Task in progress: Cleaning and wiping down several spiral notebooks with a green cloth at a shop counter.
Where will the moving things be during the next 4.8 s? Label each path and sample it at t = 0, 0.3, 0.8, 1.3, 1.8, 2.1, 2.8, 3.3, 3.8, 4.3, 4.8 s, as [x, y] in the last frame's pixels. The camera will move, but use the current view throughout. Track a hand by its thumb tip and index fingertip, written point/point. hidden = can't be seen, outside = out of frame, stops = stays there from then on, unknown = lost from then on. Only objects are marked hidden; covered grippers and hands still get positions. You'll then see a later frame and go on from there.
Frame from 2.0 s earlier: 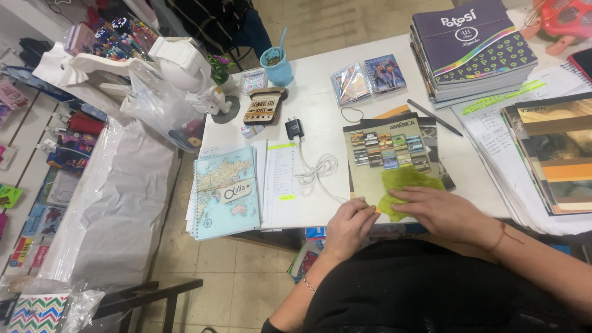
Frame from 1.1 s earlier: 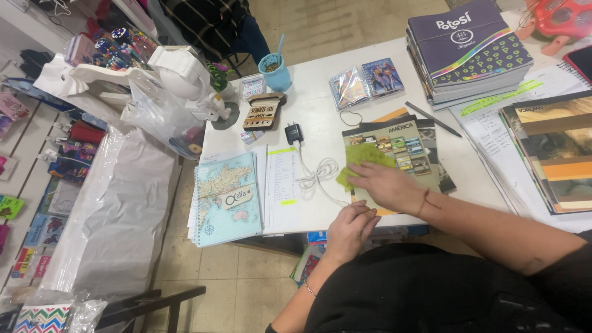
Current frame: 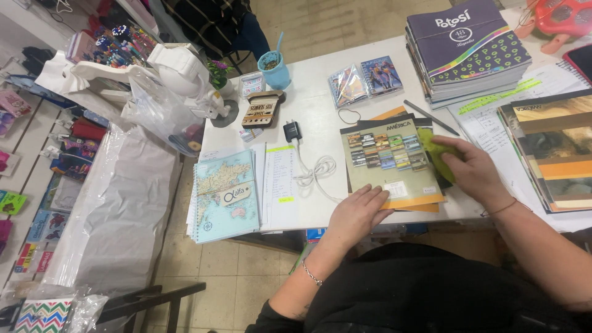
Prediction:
green cleaning cloth: [438, 153] [451, 148] [415, 151] [365, 150] [384, 163] [400, 193] [420, 166] [402, 176] [379, 189] [372, 161] [406, 208]
América animal-print notebook: [390, 164] [354, 139] [389, 175] [389, 177] [393, 177] [390, 174] [365, 160] [389, 187] [386, 185] [386, 187] [391, 183]
left hand: [389, 210]/[384, 192] [342, 182]/[341, 172] [368, 209]/[372, 201] [363, 209]/[373, 209] [366, 208]/[373, 210] [365, 209]/[372, 208] [349, 209]/[352, 193] [359, 223]/[369, 209] [356, 223]/[359, 215] [356, 220]/[361, 214] [355, 218]/[354, 213]
right hand: [444, 155]/[434, 142] [464, 153]/[458, 138] [430, 180]/[418, 165] [355, 177]/[341, 162] [375, 187]/[363, 166] [399, 220]/[379, 203] [433, 178]/[422, 161] [410, 194]/[403, 168] [375, 220]/[360, 194] [367, 191]/[356, 164] [420, 230]/[393, 220]

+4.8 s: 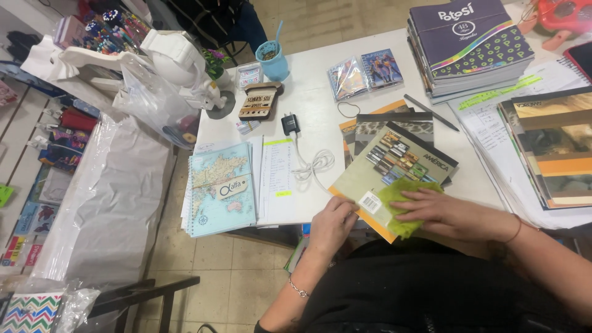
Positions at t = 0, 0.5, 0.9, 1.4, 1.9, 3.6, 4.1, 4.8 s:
green cleaning cloth: [407, 204] [445, 169] [526, 232] outside outside hidden [375, 176] [370, 161]
América animal-print notebook: [393, 179] [402, 168] [431, 123] outside outside [555, 155] stops
América animal-print notebook: [372, 129] [372, 129] [372, 129] [372, 129] [372, 129] [410, 168] [392, 162] [389, 158]
left hand: [355, 215]/[355, 209] [355, 206]/[362, 190] [391, 186]/[391, 183] [518, 186]/[510, 174] [549, 185]/[527, 160] [384, 214]/[381, 202] [380, 218]/[377, 208] [378, 218]/[376, 207]
right hand: [421, 226]/[394, 216] [470, 192]/[449, 176] [514, 215]/[509, 207] outside outside unknown

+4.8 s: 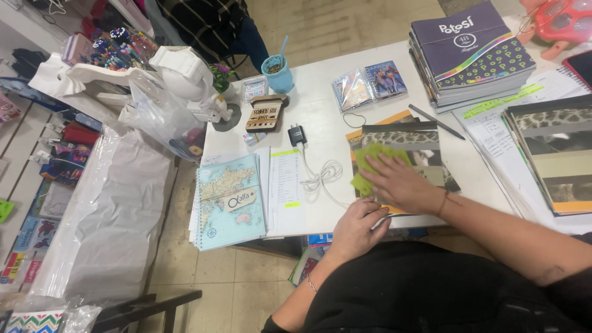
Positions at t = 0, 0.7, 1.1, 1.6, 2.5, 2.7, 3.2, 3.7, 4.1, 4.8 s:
green cleaning cloth: [377, 166] [397, 185] [397, 185] [399, 189] [373, 165] [397, 195] [430, 137] [397, 173] [425, 190] [489, 152]
América animal-print notebook: [403, 161] [404, 164] [404, 163] [404, 164] [404, 165] [403, 167] [404, 169] [403, 165] [405, 171] [402, 174]
left hand: [388, 223]/[386, 212] [391, 221]/[383, 200] [391, 220]/[383, 200] [391, 220]/[383, 201] [388, 217]/[379, 201] [387, 219]/[369, 191] [389, 218]/[378, 196] [390, 216]/[380, 196] [402, 217]/[392, 196] [401, 222]/[402, 202]
right hand: [373, 189]/[360, 167] [394, 215]/[384, 194] [394, 215]/[384, 194] [405, 216]/[389, 201] [375, 187]/[362, 169] [401, 218]/[384, 203] [426, 158]/[415, 144] [399, 193]/[382, 175] [440, 207]/[420, 193] [495, 166]/[492, 148]

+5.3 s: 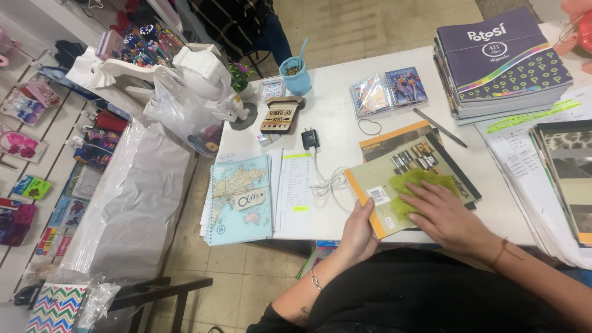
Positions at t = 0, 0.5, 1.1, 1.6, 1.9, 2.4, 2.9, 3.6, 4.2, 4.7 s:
green cleaning cloth: [421, 191] [375, 162] [393, 198] [466, 169] [473, 192] [573, 240] outside outside outside outside
América animal-print notebook: [408, 183] [405, 183] [408, 182] [403, 176] [401, 158] [463, 140] outside outside outside outside
left hand: [366, 197]/[377, 186] [370, 200]/[374, 184] [368, 196]/[376, 185] [373, 198]/[375, 182] [379, 198]/[376, 180] [446, 195]/[439, 179] outside [546, 190]/[530, 175] [583, 200]/[547, 178] outside/[574, 184]
right hand: [416, 213]/[405, 192] [371, 180]/[357, 163] [395, 225]/[378, 202] [463, 192]/[452, 170] [486, 184]/[478, 167] [585, 227]/[551, 222] outside outside outside outside

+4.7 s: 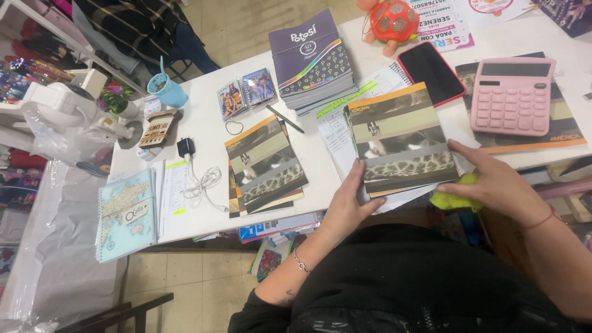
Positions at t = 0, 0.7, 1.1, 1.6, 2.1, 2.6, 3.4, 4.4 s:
green cleaning cloth: [458, 195] [458, 194] [459, 193] [480, 191] [375, 222] [345, 223] [340, 243] [236, 152]
América animal-print notebook: [265, 164] [265, 164] [265, 164] [265, 164] [265, 164] [265, 164] [264, 167] [257, 176]
left hand: [384, 204]/[359, 161] [381, 200]/[367, 169] [379, 201]/[367, 171] [366, 203]/[349, 170] [308, 220]/[293, 196] [267, 224]/[256, 200] [265, 220]/[267, 205] [240, 230]/[234, 224]
right hand: [443, 187]/[452, 146] [443, 191]/[442, 152] [444, 189]/[440, 153] [457, 180]/[464, 136] [344, 214]/[339, 194] [314, 202]/[327, 162] [314, 217]/[333, 198] [238, 168]/[228, 154]

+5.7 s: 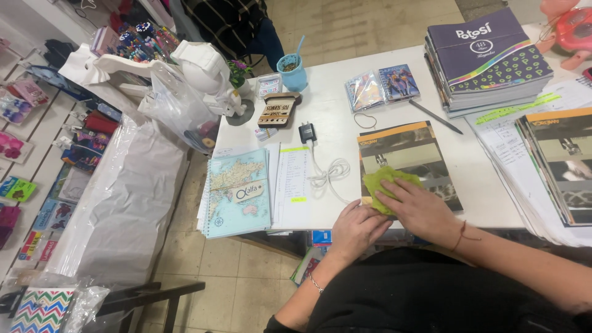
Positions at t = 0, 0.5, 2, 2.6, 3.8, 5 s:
green cleaning cloth: [388, 187] [433, 182] [453, 162] [375, 163] [464, 187] [570, 188]
América animal-print notebook: [407, 168] [404, 170] [420, 177] [426, 179] [419, 173] [422, 134]
left hand: [389, 223]/[385, 218] [390, 224]/[385, 215] [390, 222]/[392, 213] [387, 223]/[383, 219] [393, 216]/[388, 208] [415, 195]/[415, 177]
right hand: [398, 207]/[385, 186] [439, 202]/[424, 183] [457, 181]/[453, 157] [372, 183]/[361, 163] [473, 208]/[453, 184] outside/[588, 200]

